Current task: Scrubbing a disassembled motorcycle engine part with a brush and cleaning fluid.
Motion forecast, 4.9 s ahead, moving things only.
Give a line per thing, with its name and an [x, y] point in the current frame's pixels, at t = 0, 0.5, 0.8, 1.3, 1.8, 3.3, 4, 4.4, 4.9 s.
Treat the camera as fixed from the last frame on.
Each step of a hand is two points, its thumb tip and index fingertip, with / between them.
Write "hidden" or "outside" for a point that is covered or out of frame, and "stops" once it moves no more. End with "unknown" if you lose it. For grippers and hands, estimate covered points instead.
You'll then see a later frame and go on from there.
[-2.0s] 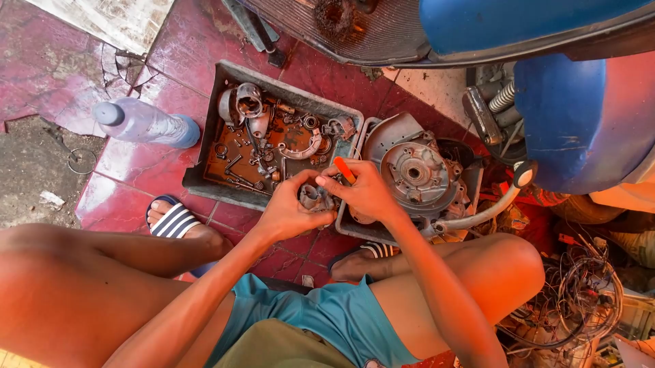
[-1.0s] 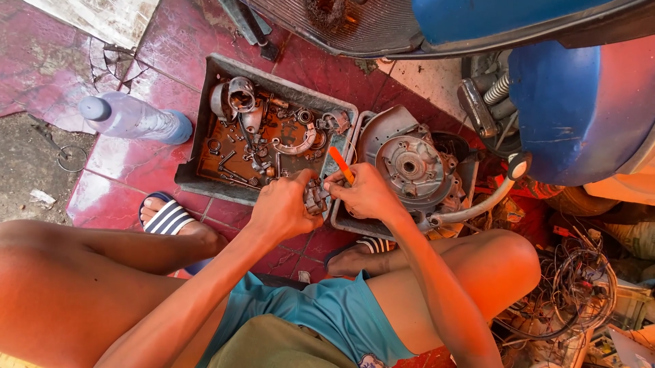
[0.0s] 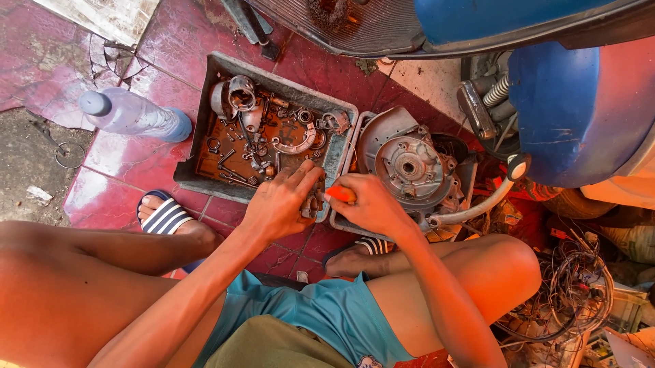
grey metal carburetor body: [311, 202] [309, 205] [308, 205] [308, 206] [307, 206] [263, 174] [250, 185] [252, 180] [257, 176]
wooden paintbrush with orange tip: [338, 194] [336, 198] [338, 198] [341, 199] [338, 203] [328, 196] [296, 183] [327, 176] [305, 182]
left hand: [309, 219]/[317, 168] [305, 220]/[321, 170] [301, 219]/[322, 172] [291, 219]/[324, 170] [290, 220]/[327, 174] [280, 170]/[267, 157] [252, 170]/[242, 178] [251, 165]/[247, 174] [252, 161]/[255, 166]
right hand: [335, 202]/[333, 196] [332, 202]/[339, 211] [329, 200]/[341, 214] [332, 203]/[346, 220] [324, 202]/[351, 216] [326, 207]/[323, 209] [288, 195]/[288, 193] [314, 168]/[307, 172] [300, 179]/[300, 171]

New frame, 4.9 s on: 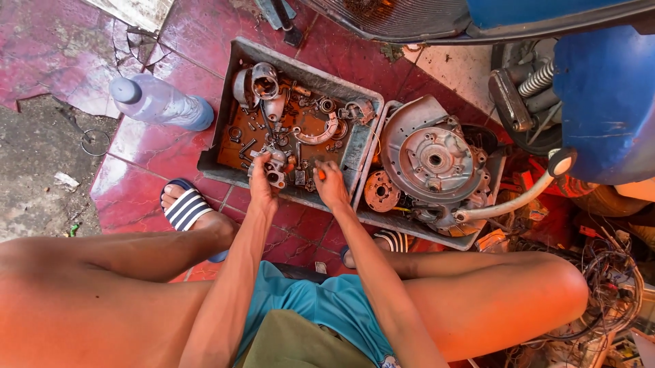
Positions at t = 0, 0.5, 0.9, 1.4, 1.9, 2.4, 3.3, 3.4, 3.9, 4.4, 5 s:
grey metal carburetor body: [273, 167] [288, 164] [311, 174] [316, 165] [315, 164] [311, 160] [325, 159] [329, 172] [330, 184] [324, 178] [305, 148]
wooden paintbrush with orange tip: [320, 174] [352, 151] [354, 164] [389, 173] [371, 187] [362, 178] [418, 156] [415, 164] [424, 178] [425, 178] [404, 171]
left hand: [269, 152]/[271, 156] [265, 140]/[287, 146] [295, 126]/[309, 133] [310, 111]/[317, 123] [291, 113]/[294, 126] [288, 114]/[295, 119] [357, 177]/[333, 126] [354, 183]/[340, 130] [362, 186]/[344, 143] [363, 183]/[338, 137] [274, 132]/[309, 106]
right hand: [316, 170]/[315, 162] [365, 140]/[345, 136] [348, 158]/[341, 147] [358, 150]/[346, 145] [369, 167]/[352, 163] [351, 154]/[334, 156] [430, 132]/[395, 125] [425, 139]/[389, 134] [440, 150]/[411, 145] [448, 148]/[429, 154] [426, 142]/[385, 139]

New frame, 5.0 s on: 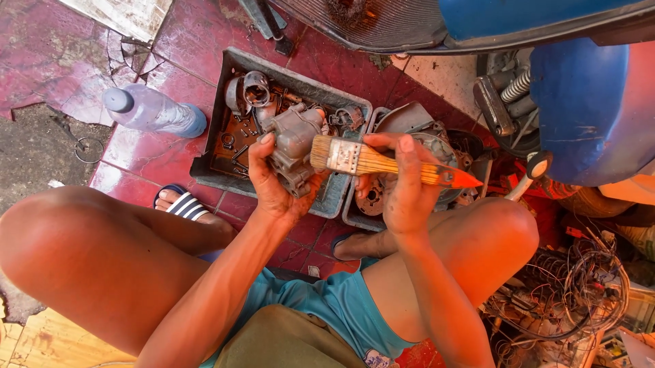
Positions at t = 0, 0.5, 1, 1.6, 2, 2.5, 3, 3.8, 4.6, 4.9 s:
grey metal carburetor body: [295, 146] [300, 157] [302, 149] [329, 187] [326, 191] [324, 192] [328, 178] [336, 183] stops
wooden paintbrush with orange tip: [389, 166] [418, 152] [427, 157] [415, 162] [419, 168] [421, 190] [394, 174] [389, 160] [390, 164] [385, 176]
left hand: [265, 131]/[299, 106] [260, 145]/[318, 116] [332, 170]/[312, 116] [359, 205]/[341, 154] [360, 208]/[331, 168] [361, 204]/[325, 174] [345, 198]/[317, 158] [351, 201]/[327, 156] [342, 201]/[328, 139] [343, 205]/[328, 144]
right hand: [408, 137]/[370, 136] [454, 141]/[413, 125] [462, 140]/[420, 127] [452, 142]/[409, 135] [459, 149]/[415, 140] [457, 170]/[416, 165] [390, 149]/[367, 149] [388, 136]/[364, 144] [394, 140]/[366, 143] [380, 155]/[357, 161]

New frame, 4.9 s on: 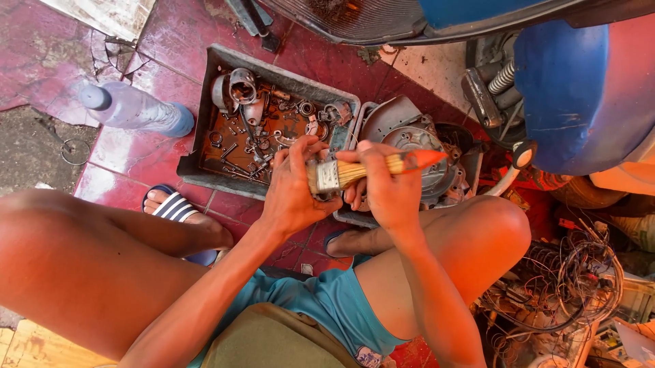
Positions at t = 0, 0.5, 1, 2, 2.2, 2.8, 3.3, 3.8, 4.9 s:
grey metal carburetor body: [323, 174] [310, 169] [298, 172] [301, 177] [300, 184] [304, 176] [300, 175] [300, 175] [306, 178]
wooden paintbrush with orange tip: [370, 169] [373, 166] [373, 165] [348, 182] [343, 186] [343, 191] [334, 195] [344, 185] [335, 183]
left hand: [332, 199]/[315, 137] [328, 190]/[304, 134] [301, 150]/[307, 126] [286, 133]/[283, 138] [291, 138]/[285, 144] [288, 140]/[279, 148] [281, 134]/[272, 144] [281, 134]/[275, 141] [292, 138]/[279, 146]
right hand: [365, 147]/[343, 153] [368, 145]/[347, 151] [376, 142]/[351, 145] [335, 156]/[319, 177] [330, 166]/[320, 183] [335, 168]/[318, 181] [318, 174]/[307, 195] [339, 162]/[316, 173] [326, 160]/[313, 178]

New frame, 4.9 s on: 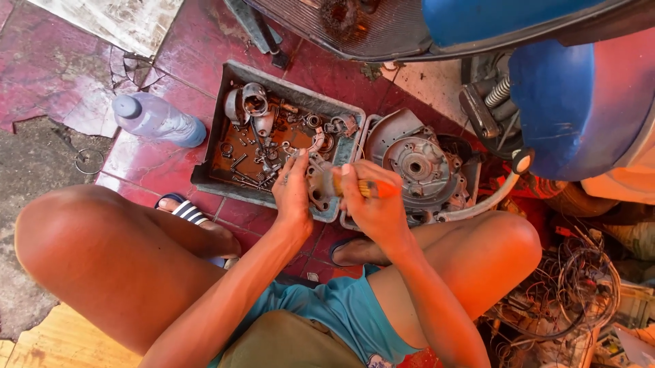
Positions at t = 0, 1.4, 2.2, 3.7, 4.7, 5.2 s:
grey metal carburetor body: [319, 183] [316, 183] [281, 162] [298, 179] [312, 181] [305, 176]
wooden paintbrush with orange tip: [354, 186] [357, 197] [340, 176] [376, 140] [370, 233] [360, 227]
left hand: [309, 145]/[294, 153] [301, 150]/[295, 153] [255, 129]/[273, 137] [276, 151]/[295, 143] [299, 145]/[318, 151] [287, 144]/[311, 151]
right hand: [346, 164]/[333, 181] [343, 174]/[332, 196] [328, 169]/[328, 169] [380, 124]/[360, 119] [346, 225]/[342, 207] [341, 216]/[331, 199]

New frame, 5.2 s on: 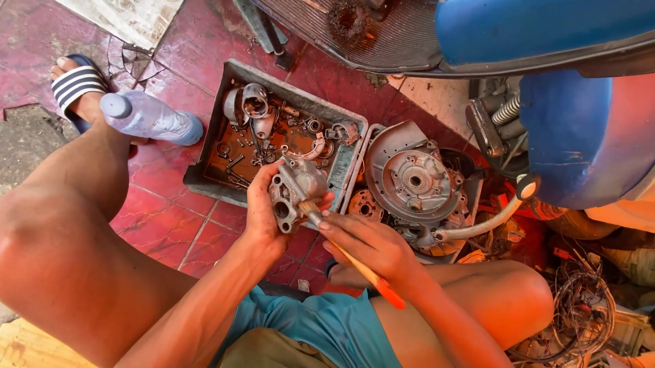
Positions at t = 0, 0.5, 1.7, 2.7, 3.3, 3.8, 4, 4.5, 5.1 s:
grey metal carburetor body: [297, 191] [295, 184] [293, 184] [317, 220] [327, 222] [328, 224] [333, 232] [335, 240] [328, 244]
wooden paintbrush with orange tip: [350, 255] [362, 250] [367, 226] [396, 205] [394, 212] [402, 196] [399, 200] [385, 212] [377, 239]
left hand: [279, 157]/[305, 165] [268, 152]/[294, 158] [258, 164]/[298, 154] [315, 182]/[328, 171] [330, 183]/[342, 180] [325, 170]/[340, 182] [323, 185]/[354, 205] [310, 187]/[350, 218] [294, 195]/[312, 200]
right hand: [331, 240]/[321, 223] [339, 240]/[333, 221] [342, 214]/[337, 198] [368, 196]/[361, 192] [370, 192]/[368, 188] [380, 180]/[367, 178] [374, 188]/[368, 179] [362, 202]/[355, 197] [350, 222]/[345, 209]

